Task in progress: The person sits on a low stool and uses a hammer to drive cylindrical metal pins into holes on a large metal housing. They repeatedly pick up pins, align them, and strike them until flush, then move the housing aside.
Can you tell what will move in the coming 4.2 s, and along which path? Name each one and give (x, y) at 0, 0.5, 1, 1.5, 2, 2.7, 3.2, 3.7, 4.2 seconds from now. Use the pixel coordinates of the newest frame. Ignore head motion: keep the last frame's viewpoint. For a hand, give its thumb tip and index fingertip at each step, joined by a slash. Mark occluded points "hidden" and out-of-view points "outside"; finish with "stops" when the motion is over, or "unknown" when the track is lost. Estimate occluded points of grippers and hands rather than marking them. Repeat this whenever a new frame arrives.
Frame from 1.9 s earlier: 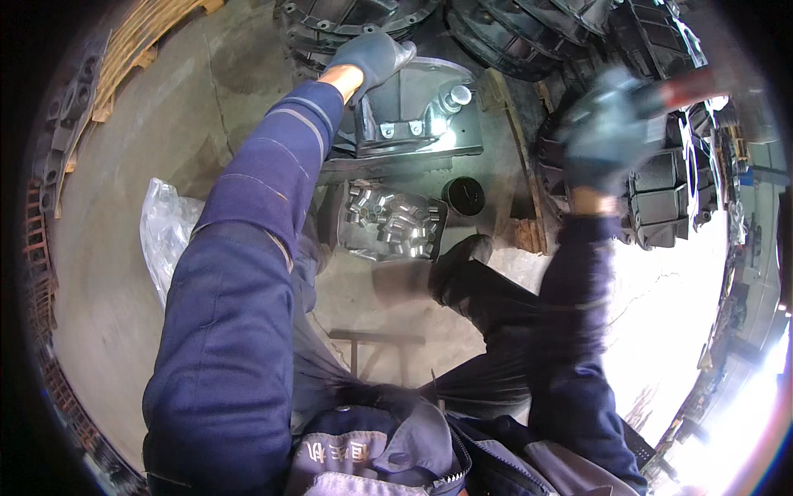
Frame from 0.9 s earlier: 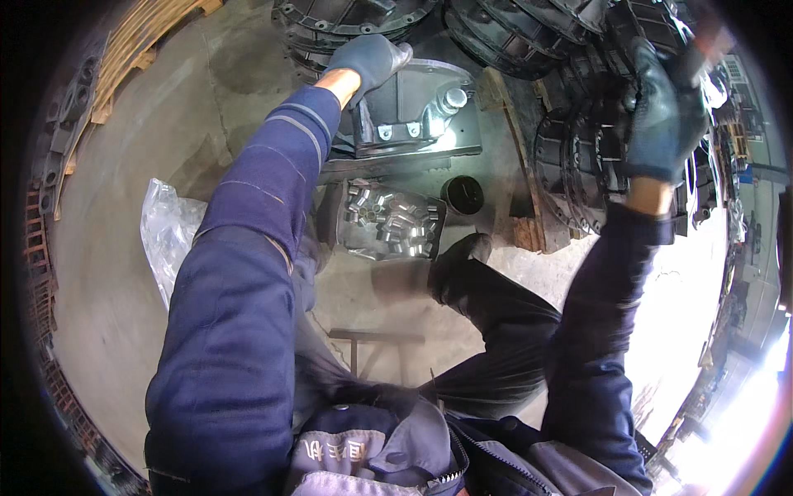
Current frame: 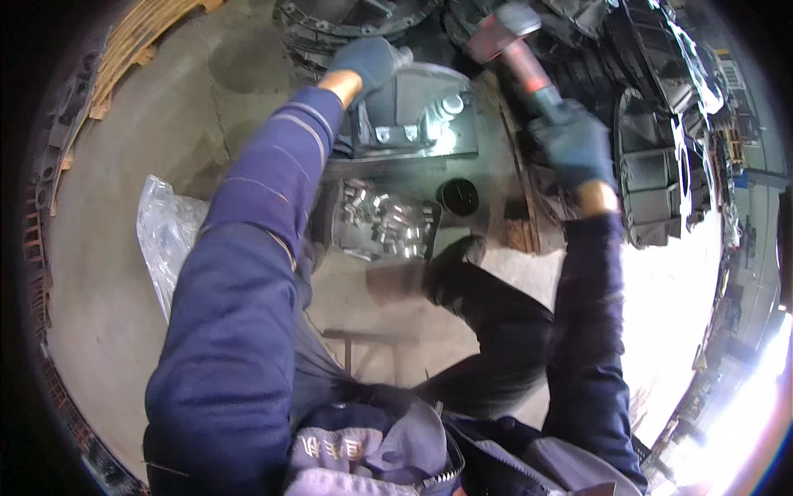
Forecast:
red-handled sledge hammer: (522, 62) (497, 87) (485, 109) (478, 120) (483, 120) (400, 234) (390, 238) stops
dark metal bell housing: (404, 110) (405, 111) (405, 110) (405, 113) (404, 113) (405, 112) (406, 112) (406, 111) (424, 104)
steel drift punch: (451, 105) (451, 105) (451, 105) (451, 105) (451, 105) (451, 105) (454, 108) (433, 221) hidden
left hand: (411, 56)/(387, 62) (412, 52)/(388, 62) (412, 52)/(388, 59) (416, 57)/(393, 62) (413, 55)/(389, 62) (407, 56)/(384, 61) (406, 53)/(381, 63) (403, 55)/(379, 65) (415, 69)/(388, 81)
right hand: (544, 121)/(555, 115) (525, 140)/(534, 132) (514, 157)/(519, 148) (490, 158)/(507, 155) (492, 164)/(508, 165) (387, 256)/(386, 257) (447, 114)/(454, 100) (421, 225)/(427, 222) (401, 204)/(401, 204)

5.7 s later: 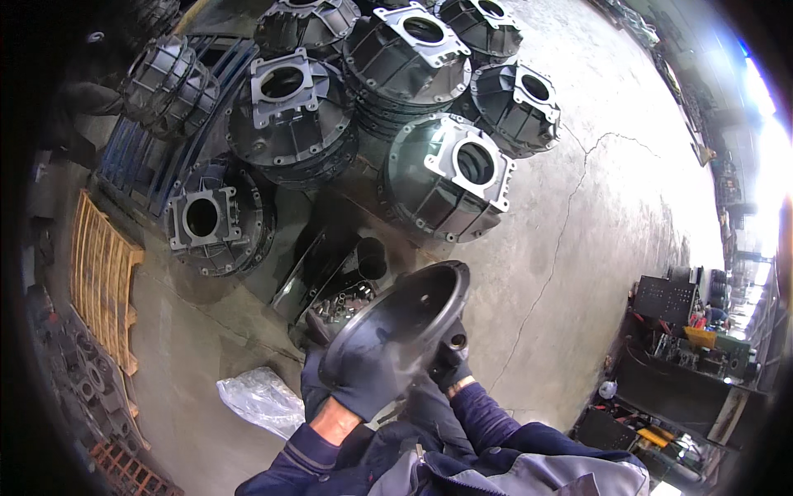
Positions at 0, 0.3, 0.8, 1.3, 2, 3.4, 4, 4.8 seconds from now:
dark metal bell housing: (399, 325) (492, 304) (497, 190) (454, 173) (454, 177) (464, 169) stops
left hand: (409, 357)/(393, 352) (483, 329)/(466, 324) (452, 247)/(441, 249) (470, 249)/(475, 260) (487, 261)/(486, 268) (287, 324)/(289, 314) (372, 302)/(366, 300) (242, 378)/(242, 377)
right hand: (440, 335)/(433, 334) (518, 304)/(509, 295) (509, 192)/(516, 198) (476, 198)/(473, 180) (483, 204)/(485, 187) (411, 311)/(416, 298) (455, 315)/(455, 312) (224, 229)/(232, 223)

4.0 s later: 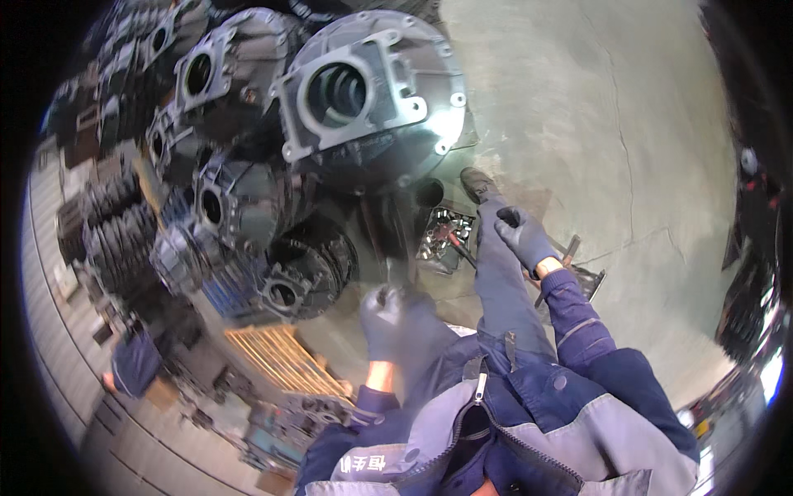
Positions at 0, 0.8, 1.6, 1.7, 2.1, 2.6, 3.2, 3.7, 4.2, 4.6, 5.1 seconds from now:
dark metal bell housing: (297, 283) (297, 283) (324, 282) (341, 300) (398, 273) (370, 254) (368, 264) (368, 266) (378, 275) (376, 271) (372, 270)
left hand: (394, 288)/(392, 285) (384, 368)/(384, 367) (359, 353)/(357, 349) (340, 333)/(343, 323) (361, 313)/(378, 312) (341, 278)/(357, 280) (340, 283)/(355, 284) (338, 280)/(351, 279) (334, 287)/(344, 279) stops
right hand: (499, 221)/(503, 211) (296, 293)/(298, 281) (300, 275)/(306, 271) (324, 282)/(325, 281) (411, 244)/(408, 241) (409, 249)/(408, 244) (386, 233)/(381, 241) (379, 242)/(375, 244) (417, 217)/(419, 217) (442, 237)/(443, 226) (437, 241)/(441, 232)

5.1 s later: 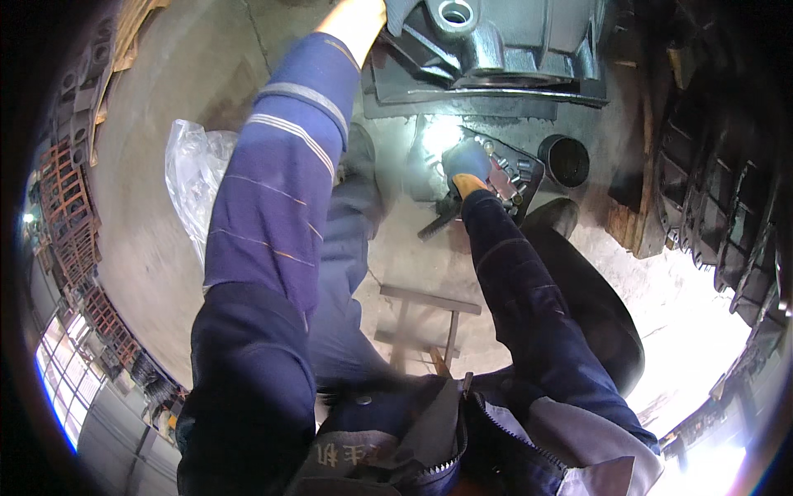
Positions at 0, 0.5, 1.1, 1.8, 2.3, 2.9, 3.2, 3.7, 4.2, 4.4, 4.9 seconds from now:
dark metal bell housing: (502, 37) (511, 20) (548, 30) (548, 30) (548, 30) (548, 30) (548, 30) (520, 42) (483, 38) stops
small cylindrical metal bushing: hidden hidden (635, 178) (625, 161) (614, 181) (598, 151) (608, 133) (634, 141) (586, 166) (573, 158) (561, 156)
left hand: outside outside (630, 187)/(643, 163) (625, 152)/(658, 92) (627, 165)/(650, 77) (624, 155)/(625, 83) (594, 129)/(606, 65) outside outside outside outside
right hand: (444, 151)/(456, 156) (511, 133)/(517, 125) (609, 203)/(644, 152) (642, 175)/(620, 109) (613, 234)/(623, 159) (620, 180)/(631, 111) (619, 189)/(635, 108) (626, 167)/(637, 135) (580, 170)/(588, 164) (567, 157)/(575, 155) (556, 156)/(566, 160)

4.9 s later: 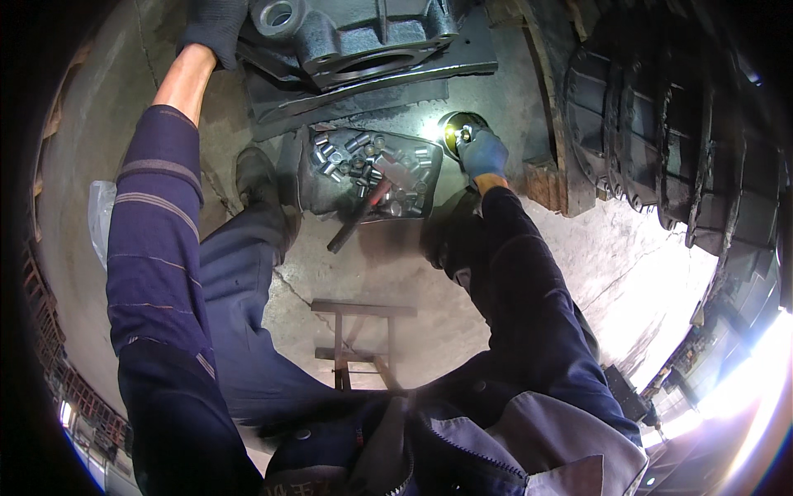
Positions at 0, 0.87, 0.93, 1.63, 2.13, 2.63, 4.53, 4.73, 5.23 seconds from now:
red-handled sledge hammer: (377, 196) (377, 196) (377, 196) (377, 196) (377, 196) (377, 196) (393, 191) (410, 185) outside
dark metal bell housing: (349, 35) (353, 33) (356, 32) outside outside (353, 0) (367, 5) stops
small cylindrical metal bushing: (465, 134) (471, 132) (474, 132) outside outside outside (285, 9) stops
right hand: (458, 135)/(471, 136) (467, 133)/(479, 135) (470, 132)/(484, 133) (348, 4)/outside (332, 13)/outside (316, 13)/outside (379, 198)/(386, 206) (395, 220)/(400, 225) (376, 124)/(417, 96)

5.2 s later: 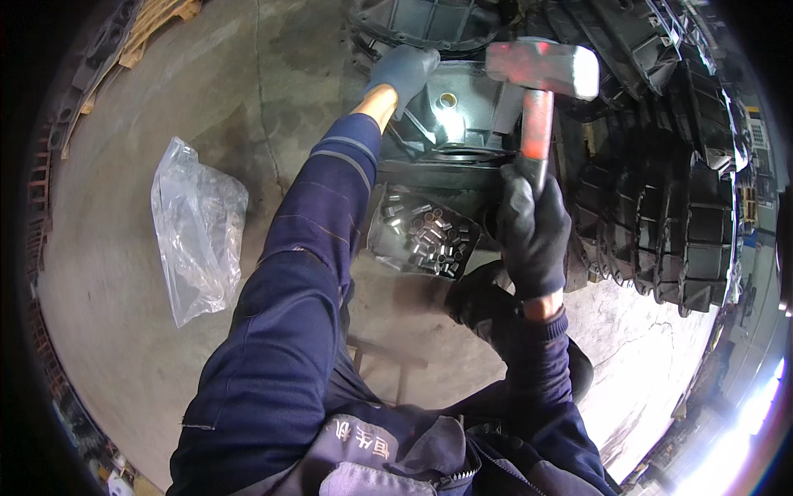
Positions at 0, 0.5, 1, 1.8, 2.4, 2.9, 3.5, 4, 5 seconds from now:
red-handled sledge hammer: (537, 109) (530, 95) (484, 110) (404, 268) (404, 268) (404, 268) (404, 268) (431, 248) (631, 106)
dark metal bell housing: (471, 109) (473, 111) (474, 112) (427, 151) (469, 111) (469, 111) (470, 110) (471, 110) (477, 109)
steel drift punch: hidden hidden hidden hidden (470, 236) (453, 100) stops
right hand: (513, 185)/(517, 180) (508, 166)/(513, 168) (490, 161)/(502, 162) (422, 269)/(433, 272) (447, 241)/(451, 241) (467, 101)/(477, 85) (415, 265)/(424, 262) (419, 269)/(418, 274) (566, 134)/(567, 127)

